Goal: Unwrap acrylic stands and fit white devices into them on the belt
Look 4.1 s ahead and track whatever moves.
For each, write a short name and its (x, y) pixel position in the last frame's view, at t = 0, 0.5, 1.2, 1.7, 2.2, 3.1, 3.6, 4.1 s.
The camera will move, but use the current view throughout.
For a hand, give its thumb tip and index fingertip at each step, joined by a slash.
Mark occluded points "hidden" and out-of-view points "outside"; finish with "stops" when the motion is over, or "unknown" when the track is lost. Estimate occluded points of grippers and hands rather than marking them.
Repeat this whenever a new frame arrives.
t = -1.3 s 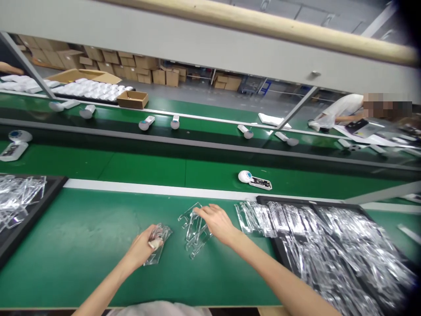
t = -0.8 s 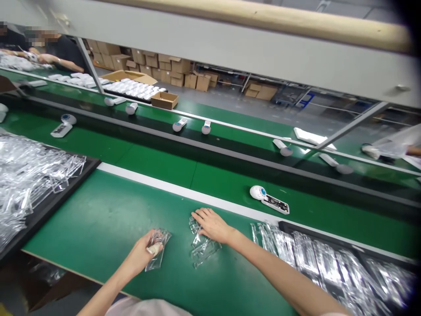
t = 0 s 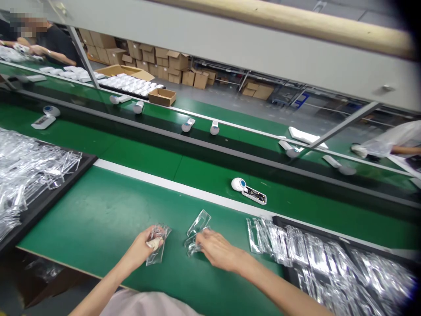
stack of clear acrylic stands: (157, 244) (162, 235) (190, 227) (200, 243) (221, 261) (324, 257) (328, 258) hidden
small bunch of clear acrylic stands: (197, 237) (195, 246) (222, 265) hidden hidden hidden hidden hidden
white round-headed device with open handle: (248, 190) (248, 190) (248, 190) (248, 190) (248, 190) (248, 190) (220, 166) (241, 138)
left hand: (164, 240)/(162, 237) (165, 234)/(168, 234) (192, 229)/(195, 228) (211, 240)/(207, 224) (238, 254)/(219, 227) (190, 181)/(174, 171) (181, 166)/(174, 166) (188, 156)/(180, 152)
right hand: (205, 248)/(200, 246) (207, 258)/(193, 250) (224, 248)/(220, 247) (209, 235)/(201, 227) (221, 253)/(217, 247) (312, 245)/(336, 247) (319, 249)/(324, 248) unknown

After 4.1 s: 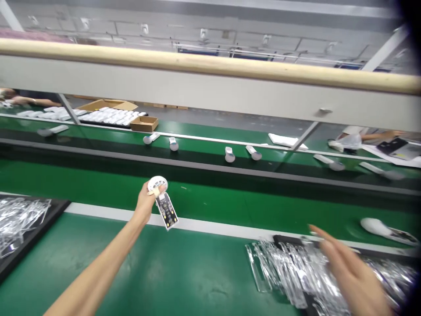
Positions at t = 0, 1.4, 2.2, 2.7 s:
white round-headed device with open handle: (163, 201) (93, 278) outside (191, 312)
left hand: (165, 186)/(157, 183) (149, 234)/(161, 233) outside/(157, 276) (184, 233)/(181, 235)

